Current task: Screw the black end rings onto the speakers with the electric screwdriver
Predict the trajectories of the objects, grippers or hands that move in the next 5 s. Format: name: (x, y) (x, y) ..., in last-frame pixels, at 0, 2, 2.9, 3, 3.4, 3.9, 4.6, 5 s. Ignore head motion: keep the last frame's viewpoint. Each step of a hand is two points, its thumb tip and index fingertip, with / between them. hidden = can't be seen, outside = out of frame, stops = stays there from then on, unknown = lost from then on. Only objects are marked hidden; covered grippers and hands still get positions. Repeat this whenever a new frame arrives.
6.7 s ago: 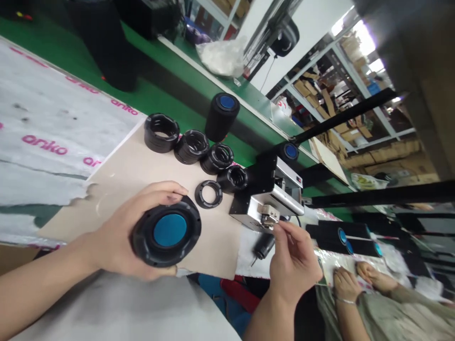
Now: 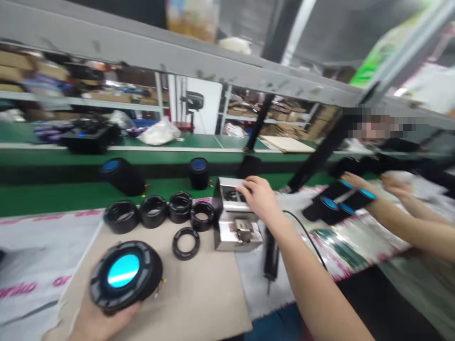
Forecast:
black speaker with end ring and blue disc: (127, 275) outside (106, 310) (125, 308) (114, 328) (124, 317) (127, 316) (133, 322)
black fabric-covered cylindrical speaker: (124, 177) outside outside stops
left hand: (145, 289)/(120, 244) outside (134, 329)/(73, 292) (155, 331)/(106, 284) unknown
right hand: (234, 187)/(239, 187) outside/(35, 243) outside/(131, 255) outside/(144, 262) outside/(147, 266) outside/(164, 266) outside/(151, 270) outside/(155, 276)

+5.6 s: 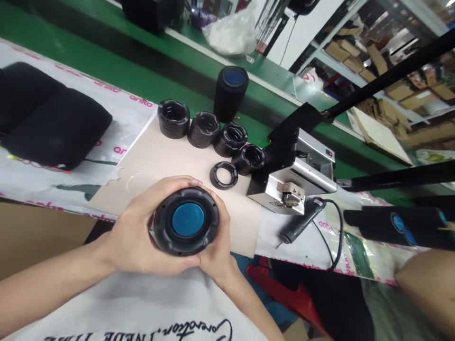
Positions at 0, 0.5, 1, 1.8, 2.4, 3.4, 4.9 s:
black speaker with end ring and blue disc: (186, 221) (236, 257) (255, 266) (252, 259) (248, 258) (244, 256) (259, 275)
left hand: (200, 253)/(199, 183) (241, 315)/(267, 221) (246, 322)/(282, 231) (241, 324)/(279, 226) (237, 336)/(280, 229) outside/(274, 225) outside/(287, 240)
right hand: (177, 247)/(212, 195) (203, 288)/(280, 247) (221, 289)/(304, 268) (216, 290)/(300, 257) (209, 288)/(290, 252) (211, 285)/(286, 247) unknown

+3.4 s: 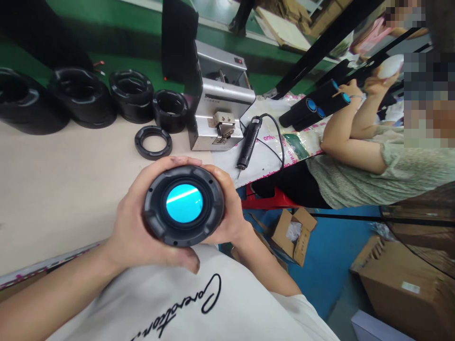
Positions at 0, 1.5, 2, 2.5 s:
black speaker with end ring and blue disc: (184, 205) (193, 212) (185, 216) (190, 212)
left hand: (201, 273)/(182, 158) (224, 269)/(199, 164) (216, 288)/(186, 164) (216, 271)/(189, 162)

